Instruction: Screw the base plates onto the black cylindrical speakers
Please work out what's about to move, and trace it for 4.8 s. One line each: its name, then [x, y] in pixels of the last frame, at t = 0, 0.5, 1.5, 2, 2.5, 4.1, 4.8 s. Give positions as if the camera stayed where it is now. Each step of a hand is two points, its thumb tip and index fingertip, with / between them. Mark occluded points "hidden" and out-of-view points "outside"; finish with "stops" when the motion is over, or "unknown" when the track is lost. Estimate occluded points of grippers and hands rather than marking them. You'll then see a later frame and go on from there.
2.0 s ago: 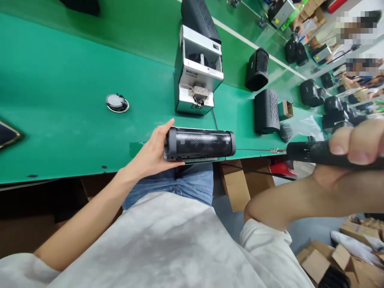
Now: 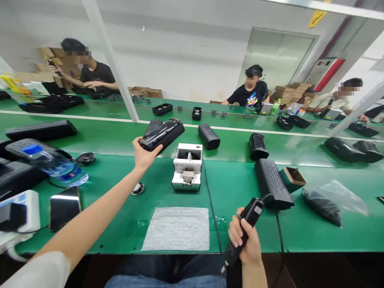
black electric screwdriver: [242, 232] [243, 224] [239, 230] [212, 235] [250, 252] [191, 162] [187, 137]
black cylindrical speaker: [162, 136] [185, 134] [181, 140] stops
black cylindrical speaker: [153, 127] [153, 127] [134, 145] [182, 232] [205, 207] [186, 228] [185, 228]
left hand: [161, 147]/[143, 138] [173, 140]/[162, 133] [110, 153]/[124, 156] [146, 283]/[173, 250] [173, 254]/[177, 209] [165, 251]/[163, 204] [167, 253]/[165, 201]
right hand: [242, 219]/[239, 217] [239, 217]/[235, 216] [234, 216]/[234, 214] [183, 239]/[208, 223] [229, 242]/[234, 216] [186, 143]/[194, 144] [168, 130]/[184, 134]

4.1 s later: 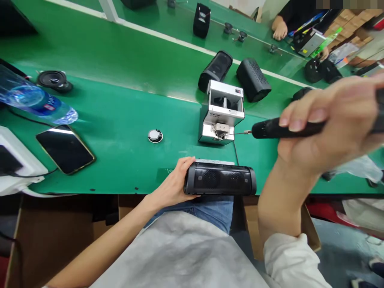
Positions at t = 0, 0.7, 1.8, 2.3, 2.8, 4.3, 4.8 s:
black electric screwdriver: [324, 122] [325, 61] [207, 134] [211, 133] [332, 88] hidden [278, 143]
black cylindrical speaker: [220, 179] [218, 179] [218, 184] [217, 183] [221, 178] [200, 168] [223, 181]
left hand: [199, 193]/[197, 158] [200, 194]/[196, 155] [204, 200]/[200, 162] [206, 199]/[201, 162] [200, 193]/[200, 159] [205, 190]/[205, 164] [205, 199]/[200, 161]
right hand: [343, 74]/[362, 81] [304, 21]/[278, 55] [182, 125]/[193, 112] [180, 130]/[208, 120] [328, 35]/[352, 48] unknown

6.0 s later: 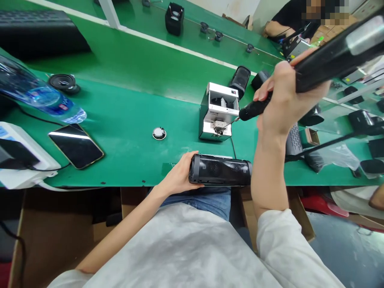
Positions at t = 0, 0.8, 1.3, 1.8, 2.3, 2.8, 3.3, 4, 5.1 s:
black electric screwdriver: [309, 74] [329, 114] [323, 117] [295, 131] [354, 107] [303, 62] [372, 120] [330, 141] [325, 67]
left hand: [202, 184]/[200, 151] [201, 184]/[200, 152] [201, 183]/[199, 152] [201, 178]/[197, 150] [200, 183]/[199, 152] [202, 185]/[200, 152] [201, 183]/[199, 152] [194, 179]/[195, 153] [201, 184]/[200, 153]
right hand: [285, 53]/[290, 68] [315, 92]/[332, 84] [281, 113]/[295, 112] [255, 129]/[261, 132] [305, 97]/[328, 88] [267, 49]/[269, 71] [339, 101]/[358, 104] [294, 130]/[304, 136] [303, 40]/[291, 68]

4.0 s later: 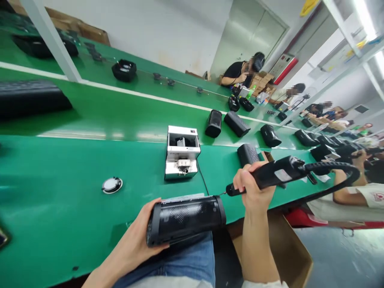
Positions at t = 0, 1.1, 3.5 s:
black electric screwdriver: [267, 175] [228, 131] [233, 275]
left hand: [162, 236]/[161, 200] [170, 241]/[165, 199] [171, 240]/[164, 198]
right hand: [240, 168]/[249, 171] [199, 120]/[213, 126] [180, 240]/[198, 225]

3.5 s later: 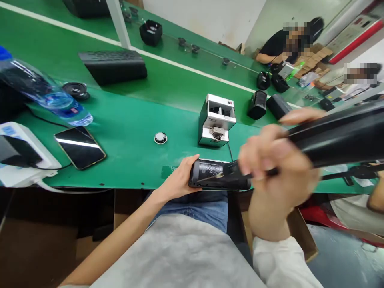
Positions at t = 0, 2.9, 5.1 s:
black electric screwdriver: [312, 148] [303, 113] [305, 192]
right hand: [256, 142]/[282, 124] [294, 91]/[309, 94] [279, 181]/[303, 178]

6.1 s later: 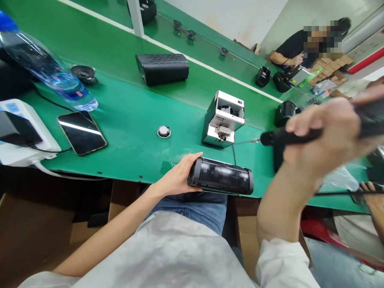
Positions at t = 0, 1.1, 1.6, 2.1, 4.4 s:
black electric screwdriver: [336, 128] [304, 77] [363, 140] outside hidden
black cylindrical speaker: [221, 176] [220, 177] [222, 178] [220, 176] [156, 44]
left hand: [201, 190]/[204, 152] [201, 189]/[203, 151] [201, 189]/[202, 151] [200, 187]/[198, 149] [155, 64]/[120, 44]
right hand: [349, 106]/[378, 101] [271, 55]/[285, 77] [350, 115]/[373, 116] outside unknown

